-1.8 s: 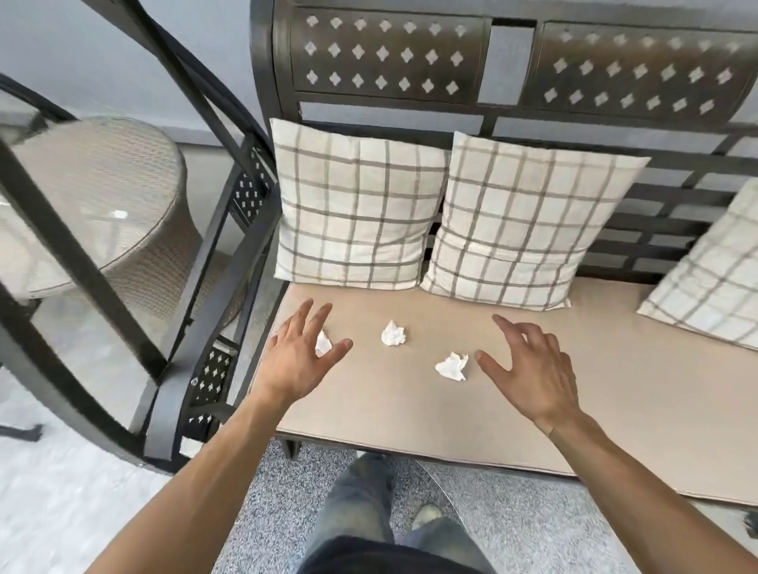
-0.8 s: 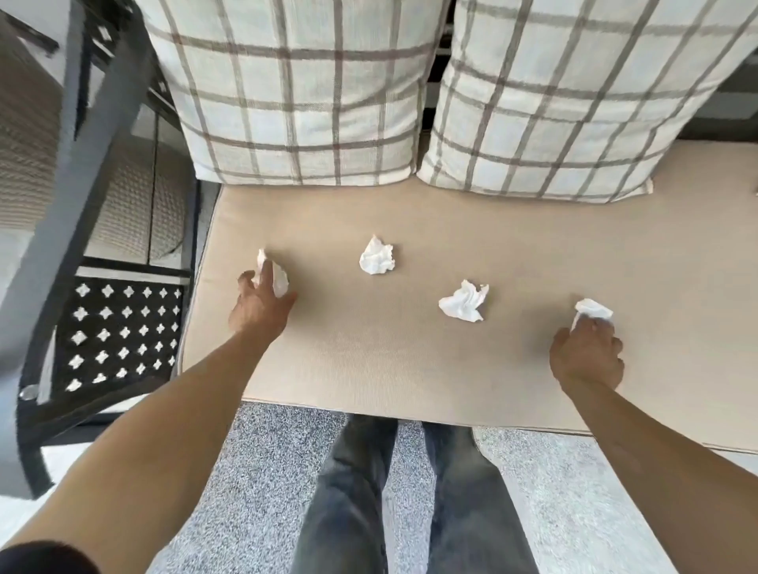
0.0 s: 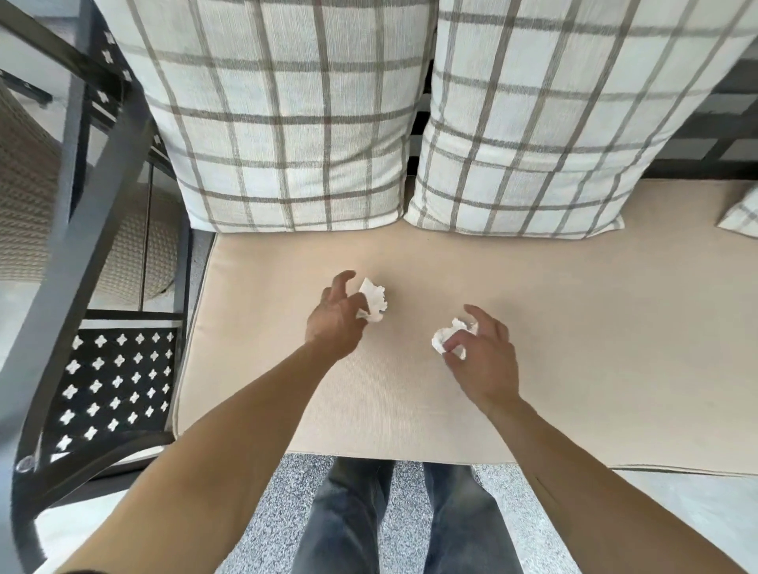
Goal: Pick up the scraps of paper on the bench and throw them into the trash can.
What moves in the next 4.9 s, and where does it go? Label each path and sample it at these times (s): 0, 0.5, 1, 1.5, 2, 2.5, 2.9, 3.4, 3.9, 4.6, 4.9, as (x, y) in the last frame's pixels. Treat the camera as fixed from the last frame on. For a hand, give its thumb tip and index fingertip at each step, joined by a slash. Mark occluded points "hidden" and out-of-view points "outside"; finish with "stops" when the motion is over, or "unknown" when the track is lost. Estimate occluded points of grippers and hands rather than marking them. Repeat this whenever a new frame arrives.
crumpled white paper scrap: (373, 299) (380, 337) (341, 308) outside hidden hidden hidden hidden hidden hidden hidden
crumpled white paper scrap: (451, 337) (444, 353) (452, 291) (337, 355) hidden hidden hidden hidden hidden hidden hidden
left hand: (363, 319)/(365, 311) (370, 333)/(376, 331) (330, 323)/(339, 309) outside unknown
right hand: (449, 356)/(446, 355) (464, 360)/(455, 359) (474, 302)/(449, 288) (358, 418)/(311, 415) unknown

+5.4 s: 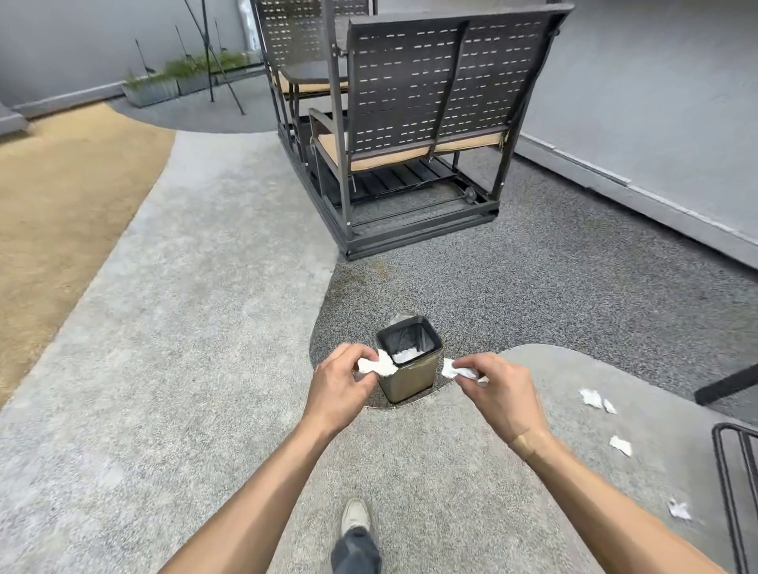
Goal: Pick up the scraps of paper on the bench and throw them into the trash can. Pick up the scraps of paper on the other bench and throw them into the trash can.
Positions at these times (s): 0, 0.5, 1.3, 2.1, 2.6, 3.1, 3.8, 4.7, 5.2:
crumpled white paper scrap: (378, 366) (372, 271) (405, 257) (400, 344) hidden hidden hidden hidden hidden
crumpled white paper scrap: (457, 370) (434, 284) (438, 262) (414, 344) hidden hidden hidden hidden hidden
left hand: (373, 370)/(377, 358) (369, 278)/(372, 267) (404, 263)/(404, 254) (399, 344)/(397, 343) (402, 324)/(400, 323) (443, 244)/(444, 236) (591, 201)/(605, 176) outside outside
right hand: (456, 376)/(454, 363) (431, 291)/(432, 283) (438, 266)/(438, 260) (416, 344)/(416, 342) (420, 323)/(421, 315) (464, 237)/(473, 226) (633, 216)/(669, 203) outside outside

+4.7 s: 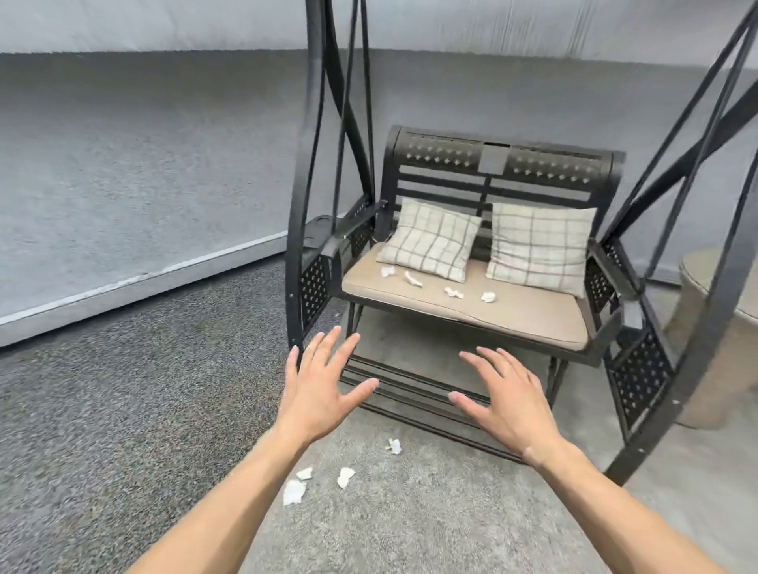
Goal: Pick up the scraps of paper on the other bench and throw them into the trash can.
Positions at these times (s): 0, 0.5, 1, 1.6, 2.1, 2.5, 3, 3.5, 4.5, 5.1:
crumpled white paper scrap: (387, 271) (387, 271) (387, 271) (387, 271) (387, 271) (387, 271) (387, 271) (398, 287) (411, 290) hidden
crumpled white paper scrap: (454, 292) (454, 292) (454, 292) (454, 292) (454, 292) (454, 292) (454, 292) (454, 292) (452, 296) (448, 272)
left hand: (374, 378)/(354, 330) (344, 303)/(338, 271) (359, 271)/(355, 249) (406, 226)/(398, 211) (405, 213)/(400, 202) (397, 217)/(394, 210) (397, 258)/(395, 248) (400, 286)/(397, 281) (412, 285)/(412, 282) (410, 265)/(409, 265)
right hand: (453, 394)/(463, 351) (406, 324)/(424, 297) (413, 288)/(430, 268) (453, 243)/(464, 232) (448, 233)/(460, 226) (442, 236)/(456, 230) (460, 273)/(471, 265) (481, 300)/(486, 299) (455, 296)/(455, 293) (450, 271)/(451, 271)

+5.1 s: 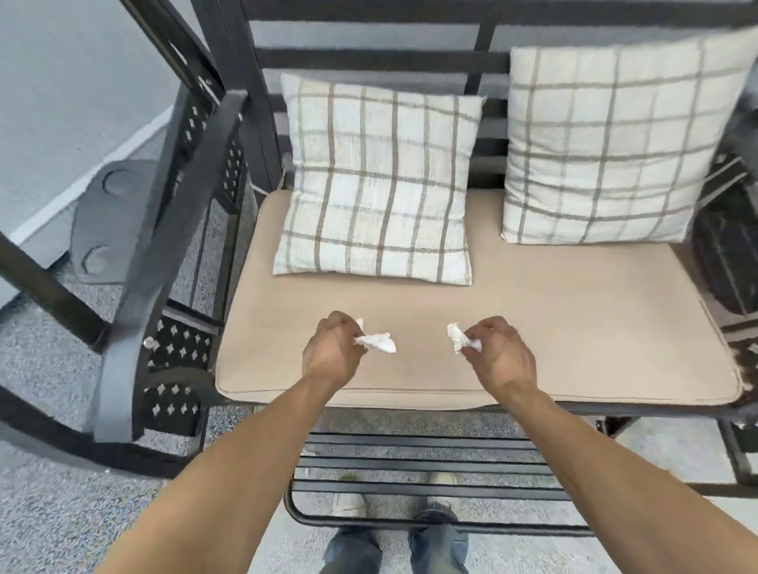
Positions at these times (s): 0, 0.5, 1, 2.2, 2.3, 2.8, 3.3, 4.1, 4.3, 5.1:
long crumpled white paper scrap: (378, 342) (302, 308) outside hidden hidden hidden hidden hidden hidden outside
crumpled white paper scrap: (461, 338) (484, 310) (446, 494) hidden hidden hidden hidden hidden hidden outside
left hand: (363, 341)/(360, 334) (290, 337)/(295, 291) outside unknown
right hand: (468, 342)/(468, 333) (483, 324)/(478, 281) (440, 520)/(393, 454) unknown

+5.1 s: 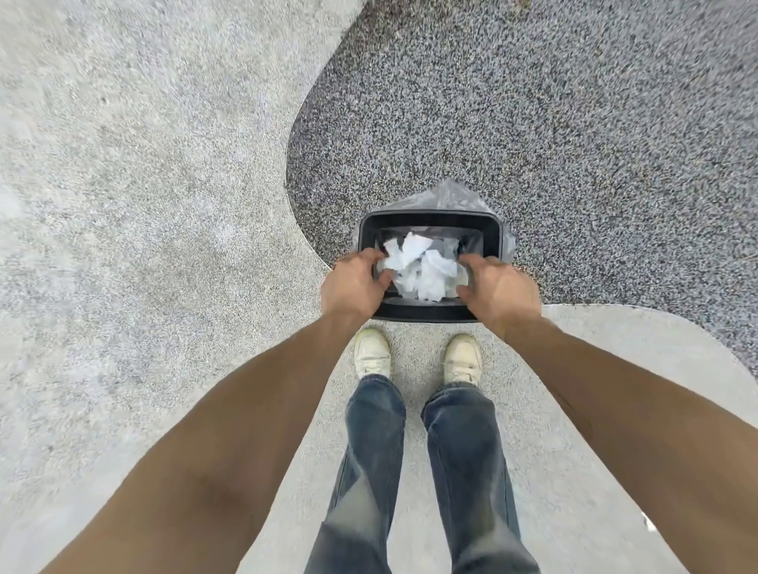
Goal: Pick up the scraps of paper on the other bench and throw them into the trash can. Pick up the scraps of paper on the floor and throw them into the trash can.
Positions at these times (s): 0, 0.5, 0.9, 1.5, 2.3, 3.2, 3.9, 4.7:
left hand: (389, 271)/(378, 254) (459, 155)/(439, 95) unknown
right hand: (463, 281)/(465, 252) (617, 174)/(670, 54) unknown

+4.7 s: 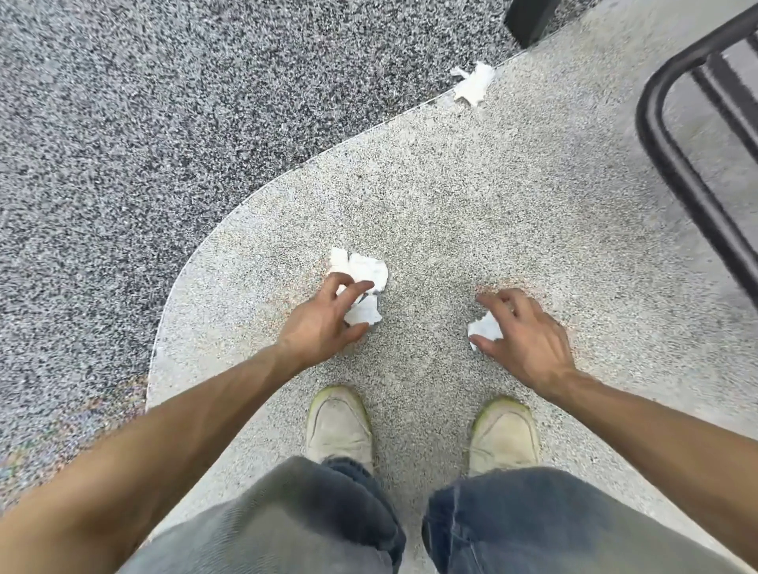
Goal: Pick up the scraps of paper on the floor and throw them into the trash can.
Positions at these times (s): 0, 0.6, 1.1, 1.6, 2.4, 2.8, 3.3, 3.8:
small white paper scrap: (364, 311) (369, 329) hidden hidden hidden hidden hidden hidden
white paper scrap: (483, 329) (485, 335) (413, 270) (375, 285) (515, 114) (520, 148) (536, 126) hidden
large white paper scrap: (360, 269) (360, 269) (360, 269) (348, 290) (460, 99) (473, 114) (449, 100) hidden
ragged white paper scrap: (474, 84) (474, 84) (474, 84) (474, 84) (474, 84) (489, 82) (451, 67) hidden
left hand: (369, 328)/(368, 285) (371, 320)/(372, 320) (334, 291)/(336, 286) (334, 288)/(341, 288) (447, 81)/(462, 70) (458, 99)/(469, 88) (434, 68)/(447, 52) unknown
right hand: (474, 343)/(480, 302) (499, 327)/(480, 326) (414, 271)/(390, 254) (394, 281)/(378, 274) (511, 110)/(518, 97) (520, 137)/(524, 131) (539, 106)/(547, 99) unknown

